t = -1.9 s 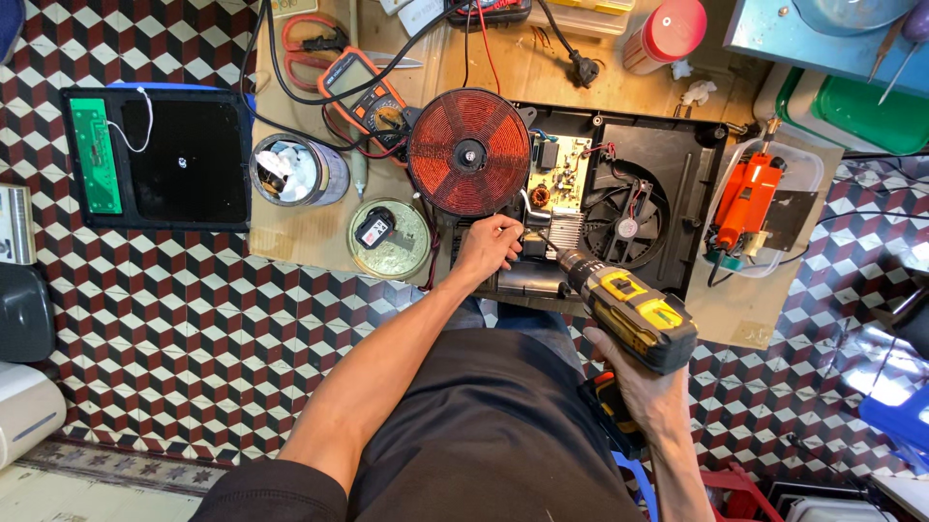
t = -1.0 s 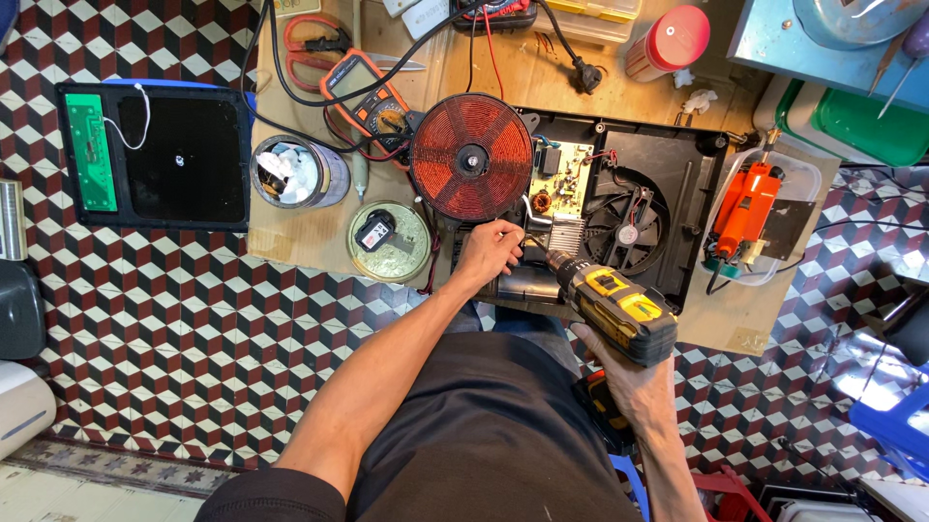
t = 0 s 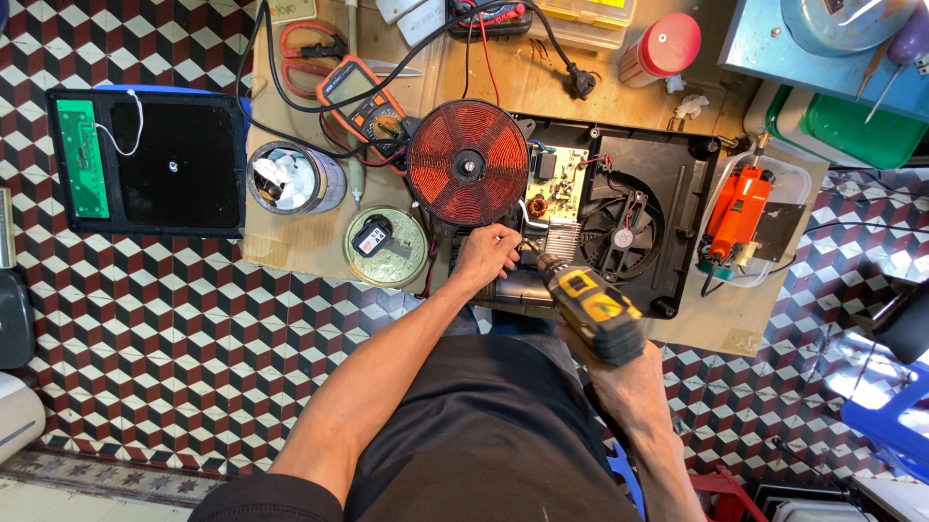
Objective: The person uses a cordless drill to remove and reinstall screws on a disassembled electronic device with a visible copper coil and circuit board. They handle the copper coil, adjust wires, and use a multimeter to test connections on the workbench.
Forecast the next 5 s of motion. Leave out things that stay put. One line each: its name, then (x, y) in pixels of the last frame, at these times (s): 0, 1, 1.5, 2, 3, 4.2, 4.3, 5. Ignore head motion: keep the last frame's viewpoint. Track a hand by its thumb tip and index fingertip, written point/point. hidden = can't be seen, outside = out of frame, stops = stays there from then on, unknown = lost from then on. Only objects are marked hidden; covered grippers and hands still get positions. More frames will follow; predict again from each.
yellow and black cordless drill: (592, 309) (589, 271) (591, 279) (598, 273) (589, 280) (698, 353) (689, 341) (668, 321)
left hand: (518, 238)/(519, 239) (519, 237)/(520, 245) (519, 236)/(521, 241) (476, 269)/(470, 249) (469, 229)/(476, 230) (554, 215)/(566, 205) (545, 200)/(555, 191) (508, 253)/(508, 252)
right hand: (565, 339)/(580, 329) (556, 302)/(571, 274) (570, 306)/(593, 302) (574, 306)/(587, 289) (569, 306)/(584, 283) (642, 360)/(646, 346) (635, 355)/(640, 338) (622, 343)/(622, 325)

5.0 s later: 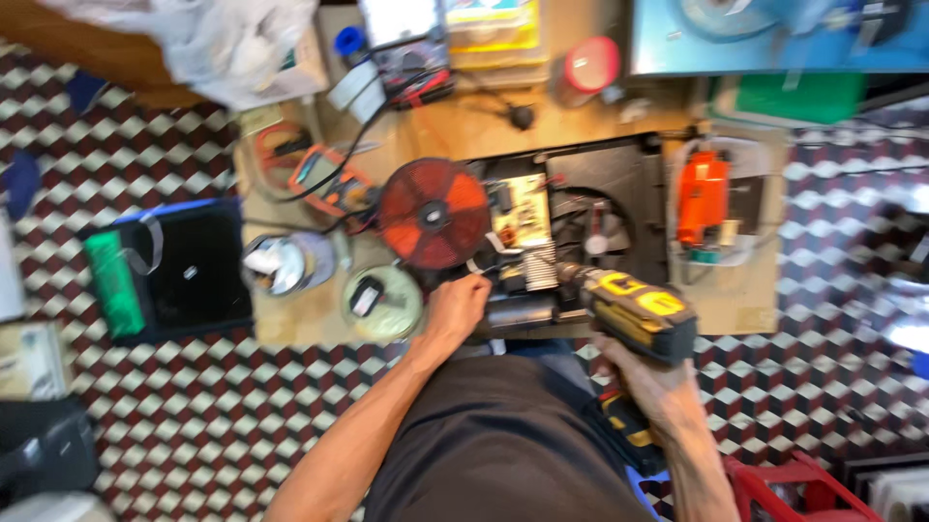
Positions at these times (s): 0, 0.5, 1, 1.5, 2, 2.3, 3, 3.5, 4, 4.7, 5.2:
yellow and black cordless drill: (636, 310) (717, 344) (842, 338) (891, 297) (771, 338) (728, 376) (761, 419) (756, 419) (695, 402) (694, 383) (694, 371)
blue desk lamp: (729, 15) (729, 15) outside outside outside stops
left hand: (485, 287)/(486, 286) (505, 290)/(504, 290) (662, 96)/(645, 82) (682, 36)/(664, 24) (620, 205)/(627, 205) (608, 232)/(613, 231) (587, 253)/(596, 253) (588, 264)/(597, 259) (569, 263)/(581, 257) (522, 252)/(525, 239) (519, 266)/(517, 260)
right hand: (599, 342)/(597, 326) (663, 357)/(664, 333) (767, 336)/(774, 303) (819, 303)/(804, 280) (731, 353)/(720, 341) (694, 390)/(683, 384) (692, 426)/(683, 402) (695, 421)/(694, 402) (643, 403)/(646, 391) (644, 393)/(648, 378) (642, 383)/(643, 372)

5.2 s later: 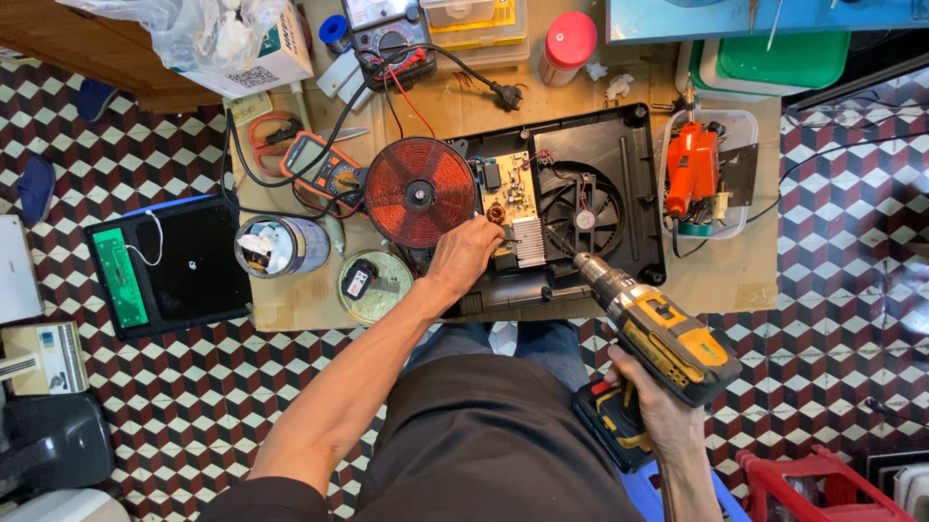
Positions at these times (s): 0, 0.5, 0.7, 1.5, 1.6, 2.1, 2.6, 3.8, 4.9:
yellow and black cordless drill: (669, 339) (621, 313) (613, 311) (608, 300) (609, 300) (618, 301) (622, 302) (593, 287) (588, 284)
left hand: (501, 242)/(499, 236) (488, 243)/(484, 243) (488, 243)/(484, 246) (486, 251)/(485, 245) (485, 252)/(483, 243) (484, 249)/(483, 248) (488, 246)/(485, 244) stops
right hand: (617, 352)/(620, 342) (578, 338)/(579, 334) (576, 336)/(574, 326) (569, 328)/(568, 322) (572, 329)/(570, 323) (577, 328)/(576, 318) (580, 328)/(578, 317) (559, 319)/(559, 307) (561, 318)/(562, 311)

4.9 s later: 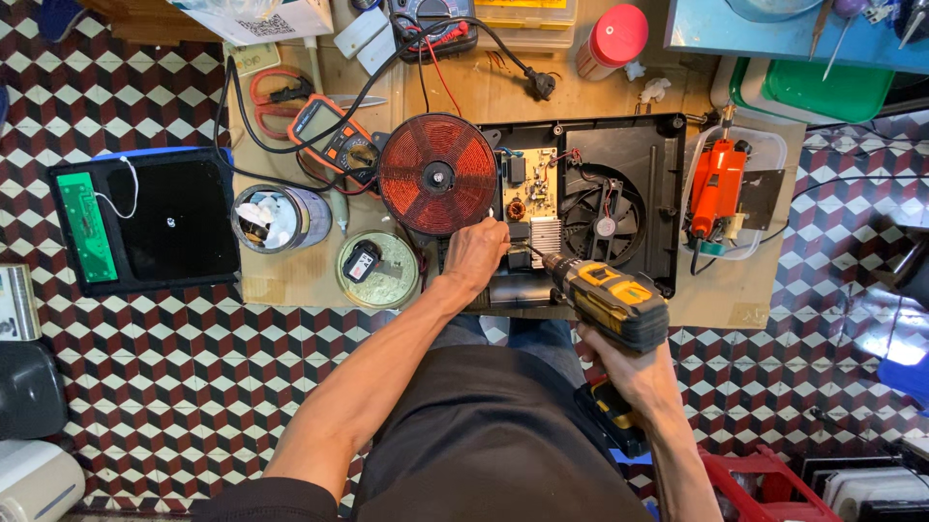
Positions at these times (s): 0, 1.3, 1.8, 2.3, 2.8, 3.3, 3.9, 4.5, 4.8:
yellow and black cordless drill: (613, 300) (592, 264) (590, 257) (593, 266) (590, 274) (589, 270) (586, 278) (594, 286) (588, 285)
left hand: (508, 246)/(502, 241) (505, 240)/(505, 234) (503, 241)/(503, 242) (508, 274)/(505, 248) (510, 275)/(506, 259) (510, 274)/(505, 262) (509, 275)/(505, 261) (491, 273)/(467, 257) (500, 262)/(473, 251)
right hand: (582, 332)/(581, 323) (571, 294)/(583, 275) (577, 294)/(591, 271) (564, 298)/(580, 267) (573, 302)/(584, 249) (563, 298)/(581, 247) (574, 309)/(587, 233) (599, 326)/(591, 246) (578, 312)/(582, 257)

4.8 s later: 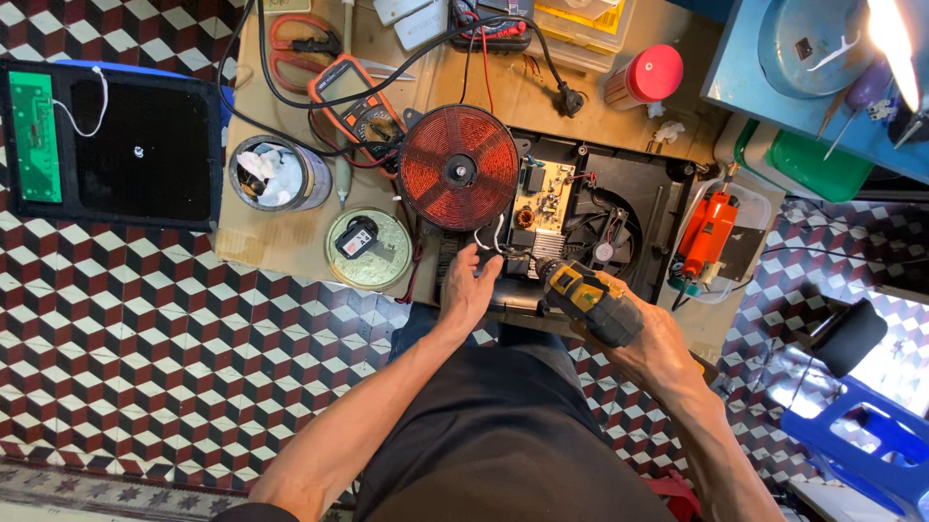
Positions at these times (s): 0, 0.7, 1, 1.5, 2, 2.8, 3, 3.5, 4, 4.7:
yellow and black cordless drill: (591, 302) (588, 293) (593, 290) (591, 285) (586, 289) (580, 294) (585, 290) (586, 292) (574, 302) (577, 287)
left hand: (496, 261)/(469, 243) (467, 259)/(448, 249) (494, 244)/(436, 234) (501, 245)/(439, 230) stops
right hand: (576, 326)/(589, 274) (591, 324)/(587, 258) (580, 322)/(587, 265) (591, 314)/(588, 248) (611, 315)/(587, 243) (583, 325)/(576, 250) (587, 320)/(584, 254) (587, 324)/(581, 254) (594, 341)/(570, 252) (591, 313)/(574, 246)

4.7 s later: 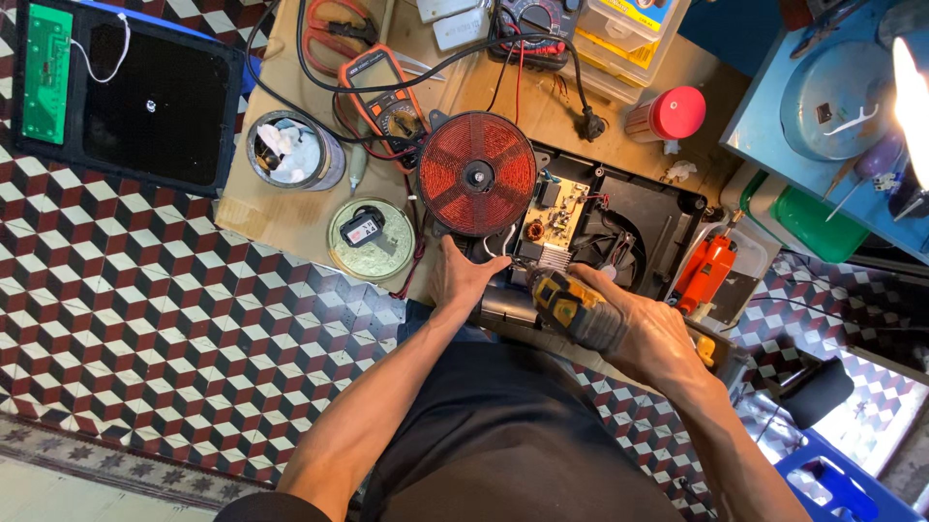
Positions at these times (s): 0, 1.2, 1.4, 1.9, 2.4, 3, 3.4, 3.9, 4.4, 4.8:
yellow and black cordless drill: (578, 310) (750, 504) (697, 459) (710, 382) (688, 377) stops
round copper induction coil: (476, 174) (476, 174) (476, 174) (476, 174) (459, 172) (470, 173) (502, 215) (498, 268) (526, 279) (543, 270)
left hand: (509, 258)/(442, 233) (492, 263)/(446, 230) (486, 273)/(441, 231) (456, 276)/(420, 254) (402, 175)/(384, 169) (409, 175)/(408, 156) (455, 170)/(465, 159) (495, 127)/(492, 203) (539, 142)/(519, 220) (564, 134)/(539, 211)
right hand: (587, 339)/(580, 271) (742, 498)/(733, 479) (702, 452)/(688, 435) (685, 388)/(689, 395) (586, 196)/(585, 181) (544, 148)/(546, 141) (557, 255)/(568, 236) (529, 335)/(538, 309) (568, 214)/(556, 205) (583, 213)/(579, 210)

